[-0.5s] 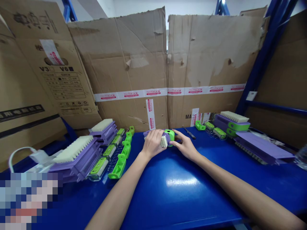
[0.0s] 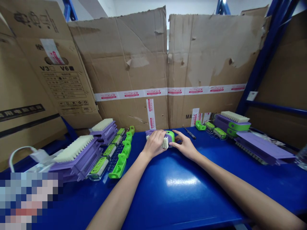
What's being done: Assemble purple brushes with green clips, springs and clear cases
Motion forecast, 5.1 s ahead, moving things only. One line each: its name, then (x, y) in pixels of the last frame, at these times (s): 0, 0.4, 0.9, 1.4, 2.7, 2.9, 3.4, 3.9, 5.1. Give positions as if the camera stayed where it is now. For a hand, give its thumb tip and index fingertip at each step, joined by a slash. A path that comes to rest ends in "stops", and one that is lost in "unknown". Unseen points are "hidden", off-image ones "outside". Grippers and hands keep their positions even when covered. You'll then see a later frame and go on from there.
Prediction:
clear plastic case: (219, 135) (219, 135) (219, 135) (219, 135) (219, 135) (219, 135) (219, 135) hidden (197, 128)
white soap block: (219, 134) (219, 134) (219, 134) (219, 134) (219, 134) (219, 134) (219, 134) hidden (197, 127)
left hand: (166, 143)/(167, 133) (167, 144)/(165, 130) (169, 144)/(161, 133) (165, 139)/(158, 131) (158, 140)/(165, 133) (161, 140)/(165, 133) (165, 138)/(160, 135) stops
right hand: (170, 143)/(171, 130) (170, 139)/(173, 129) (174, 138)/(174, 132) (174, 140)/(173, 132) (172, 143)/(166, 133) (172, 142)/(168, 133) (194, 128)/(192, 123) (214, 132)/(215, 129) (200, 128)/(197, 125)

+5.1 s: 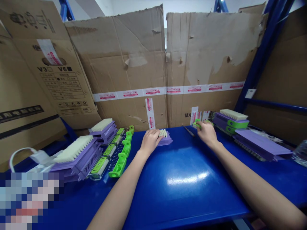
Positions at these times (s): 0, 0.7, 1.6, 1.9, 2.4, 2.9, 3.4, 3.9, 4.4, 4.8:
purple brush with green end cap: (162, 137) (159, 132) (155, 129) stops
flat green clip: hidden (199, 128) (170, 142) (169, 142) (168, 142) (168, 142) (169, 141) (170, 143) (168, 140) (167, 141)
metal coil spring: hidden hidden hidden hidden hidden hidden (191, 133) (171, 136) (178, 139) (178, 136)
clear plastic case: (196, 127) (195, 131) (197, 132) stops
white soap block: (196, 125) (194, 130) (196, 131) stops
left hand: (162, 137)/(161, 134) (158, 135)/(159, 131) (167, 144)/(168, 142) (167, 144)/(166, 143) (167, 144)/(165, 143) (167, 144)/(166, 143) (167, 144)/(165, 143) (167, 144)/(167, 143) (167, 143)/(169, 139) (166, 143)/(169, 142)
right hand: (199, 127)/(196, 124) (198, 129)/(196, 126) (184, 132)/(182, 130) (211, 130)/(211, 128) (212, 133)/(213, 129) (216, 125)/(214, 123) (197, 126)/(194, 124) (176, 140)/(176, 137) (172, 135)/(174, 138) (172, 136)/(169, 134)

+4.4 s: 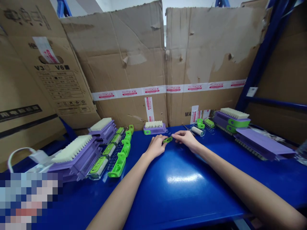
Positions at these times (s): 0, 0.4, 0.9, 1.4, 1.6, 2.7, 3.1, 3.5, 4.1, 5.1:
metal coil spring: (178, 138) (177, 136) (183, 128) (186, 129) (186, 130) (180, 140) (179, 137) (181, 135) (182, 134) (180, 136)
left hand: (166, 143)/(169, 139) (166, 142)/(168, 141) (164, 142)/(168, 132) (169, 140)/(171, 135) (170, 142)/(169, 131) stops
right hand: (172, 135)/(173, 137) (172, 136)/(169, 134) (174, 135)/(172, 128) (170, 141)/(171, 135) (171, 142)/(171, 136) (169, 142)/(168, 137) (170, 137)/(169, 135) (172, 139)/(170, 136) stops

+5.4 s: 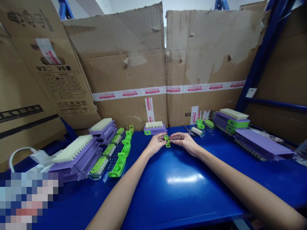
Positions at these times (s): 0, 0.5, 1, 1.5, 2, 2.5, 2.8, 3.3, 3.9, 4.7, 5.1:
metal coil spring: (178, 137) (176, 138) (176, 139) (176, 141) (176, 140) (174, 140) (173, 141) (173, 139) (173, 139) (175, 129) (167, 128)
left hand: (168, 143)/(168, 134) (166, 142)/(168, 134) (166, 143)/(168, 135) (167, 144)/(171, 136) (169, 145)/(172, 136) (170, 144)/(172, 135) (169, 144)/(173, 135) (167, 146)/(173, 136) (171, 147)/(170, 133) (174, 144)/(170, 140) (174, 140)/(168, 133)
right hand: (171, 142)/(170, 137) (169, 142)/(169, 138) (169, 142)/(168, 139) (170, 143)/(168, 140) (169, 143)/(168, 140) (171, 142)/(167, 139) (172, 142)/(167, 139) (170, 141)/(166, 138) (170, 143)/(166, 139) (169, 139)/(168, 137) (173, 134)/(170, 135)

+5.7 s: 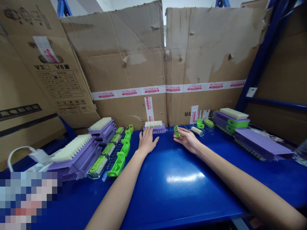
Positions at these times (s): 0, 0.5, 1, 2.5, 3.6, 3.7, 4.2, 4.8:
purple brush with green end cap: (155, 127) (155, 129) (157, 130) (165, 134) (162, 133) (162, 133) (165, 133) (167, 133)
flat green clip: (177, 132) (187, 131) (183, 134) (180, 131) (166, 131) stops
metal coil spring: (169, 130) (176, 129) (175, 132) (176, 131) hidden hidden hidden hidden
left hand: (158, 137)/(155, 129) (157, 137)/(154, 130) (159, 138)/(156, 133) (167, 142)/(161, 131) (166, 138)/(160, 127) (167, 138)/(160, 126) (166, 140)/(164, 128) (165, 137)/(165, 129)
right hand: (178, 130)/(177, 128) (184, 127)/(188, 127) (180, 131)/(184, 130) (178, 130)/(178, 127) (169, 136)/(165, 130) (170, 136)/(165, 131) (172, 139)/(165, 137) (172, 137)/(166, 135)

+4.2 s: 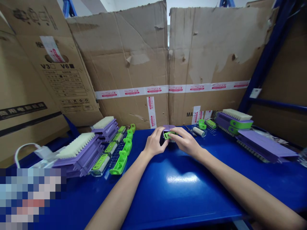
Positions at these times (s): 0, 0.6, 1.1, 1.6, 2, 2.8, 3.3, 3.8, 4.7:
purple brush with green end cap: (167, 133) (169, 132) (168, 133) (168, 132) (162, 130) (160, 132) (157, 133) stops
flat green clip: (168, 135) (169, 133) (168, 133) (168, 132) (166, 129) hidden hidden hidden hidden
clear plastic case: (200, 132) (200, 132) (200, 132) (200, 132) (198, 129) (195, 123) (188, 133) (187, 132) (193, 133)
white soap block: (199, 131) (199, 131) (199, 131) (199, 131) (197, 127) (194, 121) (190, 130) (186, 131) (175, 135)
left hand: (168, 140)/(166, 128) (167, 137)/(167, 129) (166, 137)/(166, 128) (166, 136)/(165, 128) (164, 135)/(162, 129) (164, 140)/(164, 134) (168, 141)/(164, 134) (168, 142)/(163, 129) (165, 139)/(163, 128)
right hand: (174, 138)/(167, 137) (174, 137)/(168, 135) (174, 137)/(169, 136) (172, 138)/(170, 133) (184, 128)/(182, 124) (196, 121)/(197, 119) (185, 129)/(187, 127) (186, 133)/(188, 127) (174, 135)/(174, 129)

